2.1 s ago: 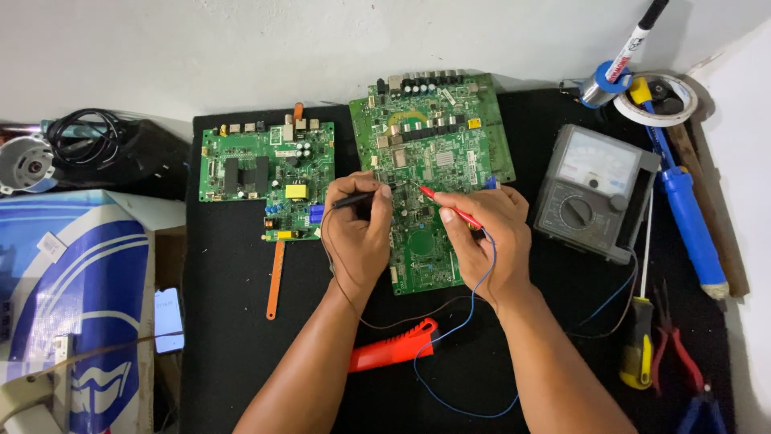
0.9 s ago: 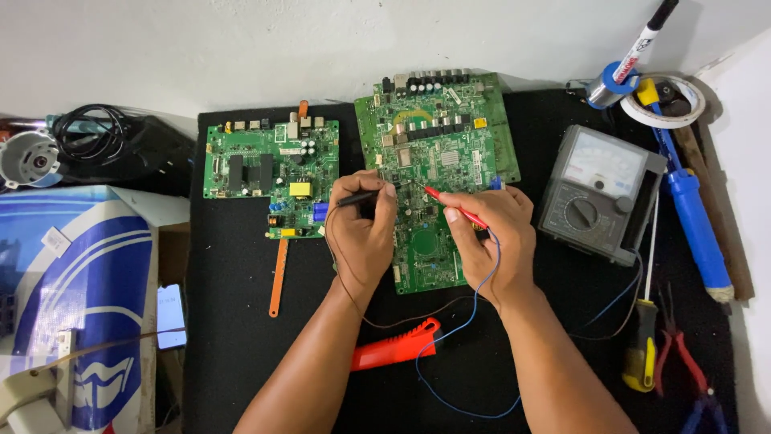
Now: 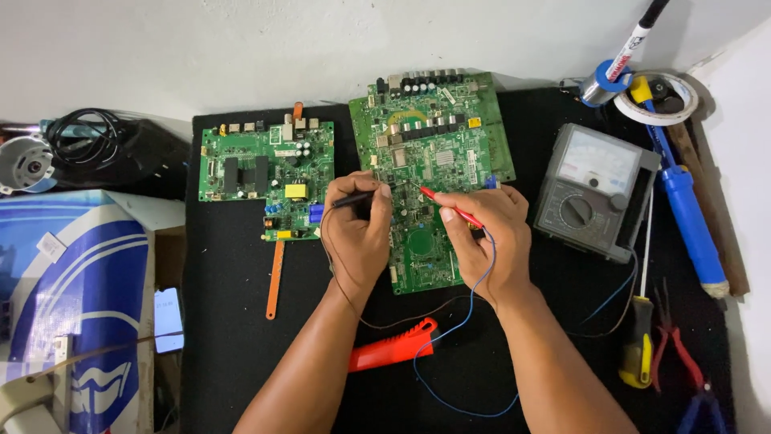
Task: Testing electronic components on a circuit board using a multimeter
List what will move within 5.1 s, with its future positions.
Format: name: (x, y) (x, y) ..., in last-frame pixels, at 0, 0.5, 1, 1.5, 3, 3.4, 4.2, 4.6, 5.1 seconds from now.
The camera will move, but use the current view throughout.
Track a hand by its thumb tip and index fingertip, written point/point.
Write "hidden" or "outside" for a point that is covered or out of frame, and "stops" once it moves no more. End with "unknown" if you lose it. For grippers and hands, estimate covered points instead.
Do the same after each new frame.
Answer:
red multimeter probe: (451, 206) (452, 207) (452, 207) (457, 207) (459, 207) (457, 206) (460, 208) (468, 208) (466, 209)
black multimeter probe: (359, 198) (359, 197) (358, 197) (349, 196) (351, 189) (348, 198) (353, 196) (350, 198) (338, 199)
left hand: (381, 187)/(371, 192) (379, 186)/(371, 192) (381, 186)/(372, 193) (370, 183)/(364, 189) (362, 181)/(364, 170) (365, 185)/(364, 187) (374, 183)/(369, 184) (373, 185)/(369, 186) (359, 186)/(357, 192)
right hand: (446, 208)/(435, 195) (449, 207)/(438, 194) (448, 208)/(438, 196) (452, 207)/(445, 199) (451, 206)/(447, 195) (450, 207)/(445, 197) (450, 206)/(449, 198) stops

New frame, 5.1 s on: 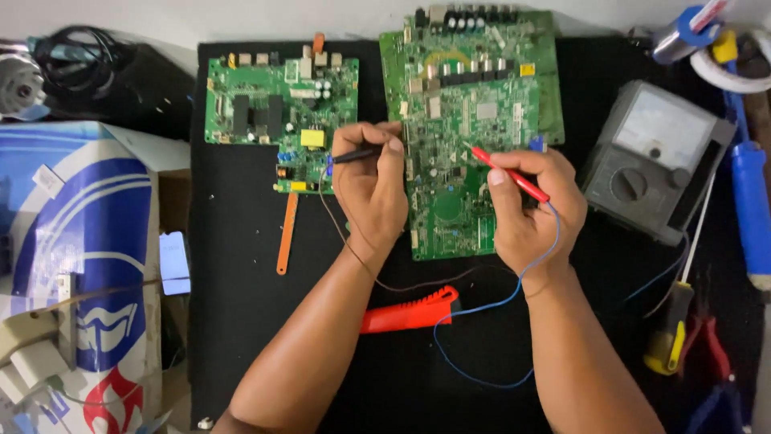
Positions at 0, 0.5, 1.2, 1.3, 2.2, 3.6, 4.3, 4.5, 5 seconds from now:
red multimeter probe: (510, 175) (486, 197) (477, 178) stops
right hand: (497, 169)/(497, 163) (471, 191)/(470, 183) (469, 181)/(466, 164) stops

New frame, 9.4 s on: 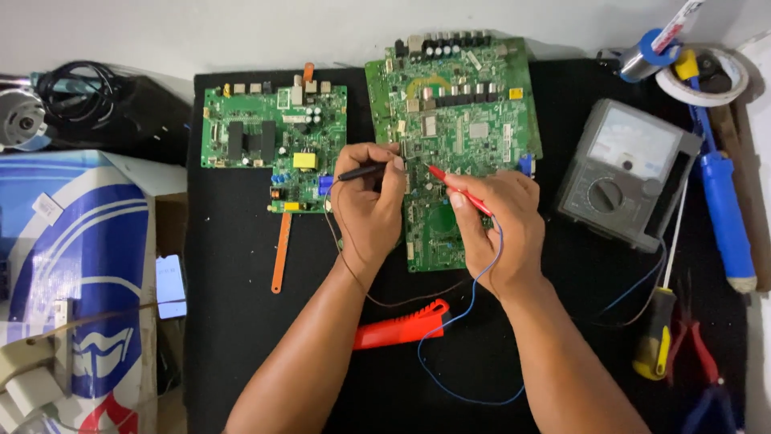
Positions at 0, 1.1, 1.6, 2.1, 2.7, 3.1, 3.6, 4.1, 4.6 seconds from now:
red multimeter probe: (460, 190) (460, 190) (459, 190) (462, 191) (459, 187) (461, 189) (464, 188) (463, 193) (530, 166)
right hand: (456, 194)/(449, 180) (454, 193)/(448, 178) (454, 194)/(449, 180) (457, 194)/(453, 179) (454, 191)/(448, 174) (457, 193)/(450, 177) (461, 195)/(452, 177) (460, 196)/(452, 181) (526, 167)/(525, 149)

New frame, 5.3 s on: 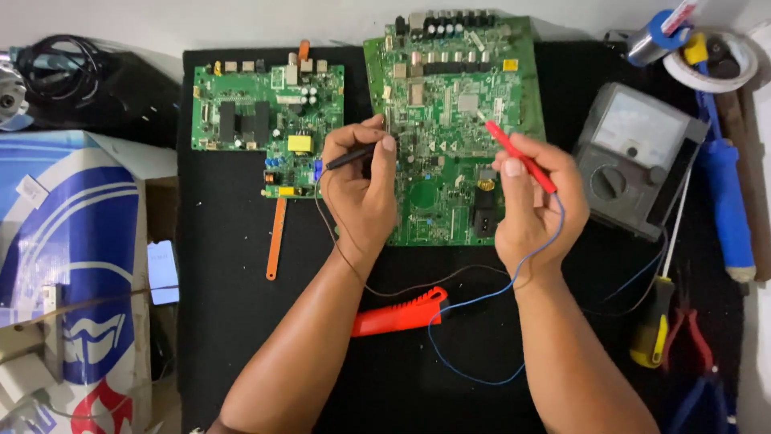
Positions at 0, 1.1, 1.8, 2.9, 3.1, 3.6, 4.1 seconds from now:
red multimeter probe: (520, 156) (568, 140) (612, 172) (607, 151) (610, 155) (569, 140) (557, 147)
black multimeter probe: (354, 154) (361, 150) (334, 165) (309, 144) (324, 150) (357, 153) (364, 162)
large green circuit board with blue VGA port: (448, 151) (456, 149) (494, 150) (459, 133) (482, 105) (459, 104) (457, 103)
left hand: (381, 134)/(378, 137) (392, 137)/(387, 134) (346, 143)/(366, 112) (353, 135)/(325, 103) (361, 140)/(332, 99) (411, 148)/(362, 99) (390, 152)/(375, 107)
right hand: (512, 156)/(515, 136) (563, 141)/(566, 125) (586, 149)/(607, 153) (592, 139)/(609, 152) (601, 146)/(611, 159) (538, 136)/(564, 132) (589, 159)/(564, 119)

